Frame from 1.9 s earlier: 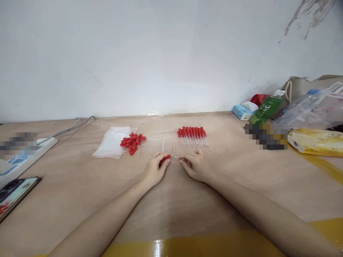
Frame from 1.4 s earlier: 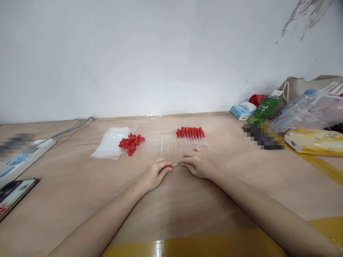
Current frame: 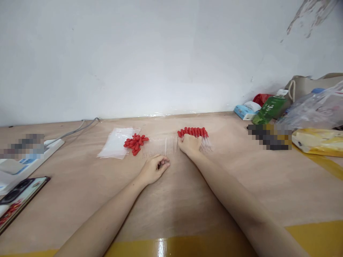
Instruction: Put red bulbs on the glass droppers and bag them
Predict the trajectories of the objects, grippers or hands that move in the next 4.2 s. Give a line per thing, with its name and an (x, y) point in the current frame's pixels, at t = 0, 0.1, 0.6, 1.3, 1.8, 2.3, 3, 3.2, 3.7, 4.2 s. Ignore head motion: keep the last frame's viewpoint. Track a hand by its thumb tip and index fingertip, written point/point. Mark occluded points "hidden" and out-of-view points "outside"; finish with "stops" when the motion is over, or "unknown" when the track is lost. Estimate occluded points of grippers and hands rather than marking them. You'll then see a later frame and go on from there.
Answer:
red rubber bulb: hidden hidden hidden (132, 148) (159, 154) (169, 158) (169, 164) (170, 165) (169, 161) (182, 131)
clear glass dropper tube: hidden hidden hidden (185, 153) (186, 153) (181, 158) (180, 163) (180, 164) (179, 161) (185, 140)
left hand: (168, 164)/(169, 163) (168, 164)/(169, 162) (169, 164)/(170, 163) (138, 152)/(137, 151) (158, 156)/(160, 154) (170, 160)/(171, 160) (173, 165)/(175, 166) (174, 167)/(175, 167) (171, 162)/(172, 158) (152, 152)/(150, 152)
right hand: (181, 138)/(184, 142) (180, 139)/(183, 141) (177, 143)/(179, 145) (186, 155)/(188, 156) (188, 156)/(184, 154) (185, 161)/(181, 159) (185, 161)/(183, 163) (183, 162)/(184, 166) (183, 161)/(181, 163) (188, 137)/(187, 143)

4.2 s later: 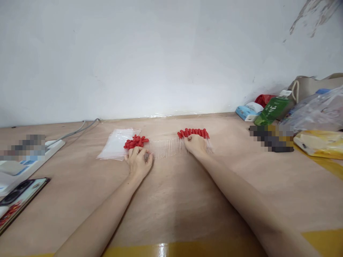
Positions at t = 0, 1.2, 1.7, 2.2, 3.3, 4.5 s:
red rubber bulb: hidden hidden (141, 136) (141, 135) (167, 161) (170, 169)
clear glass dropper tube: hidden (181, 139) (188, 152) (189, 156) (180, 160) (180, 168)
left hand: (151, 153)/(149, 154) (140, 142)/(136, 139) (144, 138)/(143, 140) (141, 136)/(142, 137) (169, 164)/(170, 160) (174, 170)/(175, 168)
right hand: (188, 139)/(188, 144) (182, 143)/(184, 145) (195, 160)/(187, 154) (194, 158)/(189, 158) (184, 162)/(178, 160) (183, 170)/(178, 171)

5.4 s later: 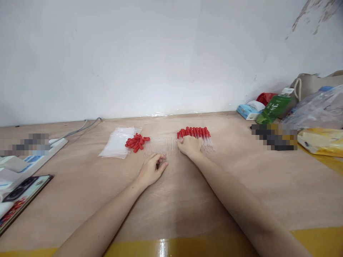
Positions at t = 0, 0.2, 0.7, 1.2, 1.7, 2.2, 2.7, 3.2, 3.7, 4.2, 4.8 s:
red rubber bulb: hidden hidden hidden hidden (138, 135) (165, 156) (164, 156) (164, 160) (163, 162) (163, 162) (168, 151)
clear glass dropper tube: hidden hidden hidden (180, 151) (179, 151) (178, 153) (177, 156) (176, 159) (175, 160) (174, 161) (178, 156)
left hand: (166, 163)/(167, 160) (166, 163)/(166, 160) (147, 146)/(145, 148) (144, 140)/(139, 142) (139, 137)/(137, 137) (166, 159)/(169, 155) (166, 159)/(168, 156) (167, 161)/(170, 160) (167, 163)/(169, 163) (168, 163)/(170, 163) (165, 159)/(163, 150)
right hand: (180, 141)/(183, 145) (181, 143)/(183, 145) (181, 141)/(183, 143) (184, 153)/(185, 155) (184, 153)/(184, 154) (182, 154)/(178, 154) (181, 157)/(177, 156) (182, 158)/(173, 158) (181, 159)/(176, 160) (178, 160)/(174, 161) (180, 156)/(181, 159)

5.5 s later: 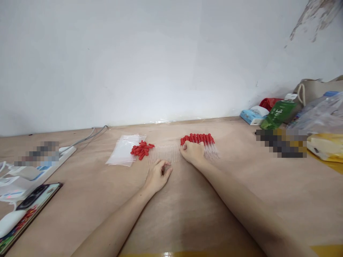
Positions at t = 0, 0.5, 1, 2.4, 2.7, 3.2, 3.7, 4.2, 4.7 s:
red rubber bulb: hidden hidden (149, 144) (169, 158) (169, 162) (170, 165) (171, 169) (189, 133) hidden
clear glass dropper tube: hidden hidden hidden (181, 158) (180, 161) (180, 164) (181, 168) (194, 142) hidden
left hand: (170, 169)/(170, 167) (171, 169)/(172, 169) (151, 146)/(153, 146) (172, 160)/(173, 159) (172, 163)/(174, 162) (174, 166)/(176, 167) (175, 169)/(178, 168) (147, 150)/(146, 148) (144, 151)/(141, 148)
right hand: (183, 148)/(185, 150) (181, 151)/(183, 153) (183, 147)/(185, 147) (185, 159)/(180, 159) (184, 161)/(180, 161) (187, 162)/(181, 164) (183, 166)/(179, 169) (193, 142)/(194, 147) (185, 146)/(188, 149)

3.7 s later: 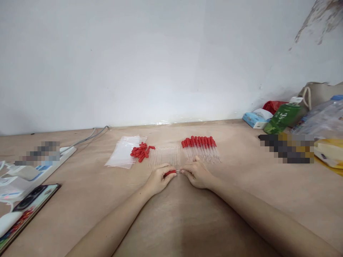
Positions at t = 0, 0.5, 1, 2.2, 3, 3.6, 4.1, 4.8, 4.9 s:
red rubber bulb: (171, 173) (190, 136) hidden hidden hidden hidden hidden hidden hidden
clear glass dropper tube: (181, 171) (195, 145) hidden hidden hidden hidden hidden hidden hidden
red rubber bulb: hidden hidden hidden (160, 158) (168, 167) (171, 173) (171, 173) (175, 143) (174, 142)
clear glass dropper tube: hidden hidden hidden (184, 156) (181, 168) (181, 171) (180, 171) (182, 150) (181, 149)
left hand: (176, 173)/(178, 172) (147, 152)/(146, 150) (144, 154)/(141, 150) (161, 159)/(161, 157) (172, 169)/(173, 164) (175, 173)/(176, 174) (175, 174)/(176, 173) (144, 152)/(142, 150) (143, 152)/(141, 150)
right hand: (184, 170)/(179, 173) (194, 145)/(196, 150) (186, 148)/(189, 152) (188, 159)/(184, 157) (185, 168)/(181, 169) (186, 169)/(180, 170) (182, 171)/(179, 174) (181, 147)/(183, 150) (181, 147)/(182, 150)

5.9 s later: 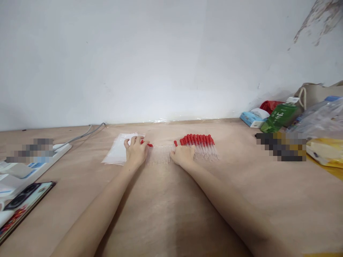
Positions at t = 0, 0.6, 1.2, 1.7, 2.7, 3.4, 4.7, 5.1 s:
red rubber bulb: (150, 146) (151, 143) (169, 162) (169, 163) (169, 170) (180, 146) hidden hidden
clear glass dropper tube: hidden (189, 152) (181, 161) (182, 163) (179, 169) (187, 154) hidden hidden
clear glass dropper tube: hidden hidden hidden hidden hidden hidden (177, 146) (186, 158)
left hand: (146, 145)/(150, 144) (151, 143)/(151, 145) (171, 166)/(167, 162) (171, 167)/(166, 163) (172, 172)/(174, 170) (170, 169)/(171, 158) (142, 143)/(140, 142) (135, 144)/(136, 144)
right hand: (174, 151)/(177, 154) (191, 155)/(193, 159) (185, 164)/(180, 161) (185, 166)/(180, 163) (188, 168)/(179, 169) (186, 155)/(187, 160) (180, 149)/(182, 150) (189, 159)/(189, 159)

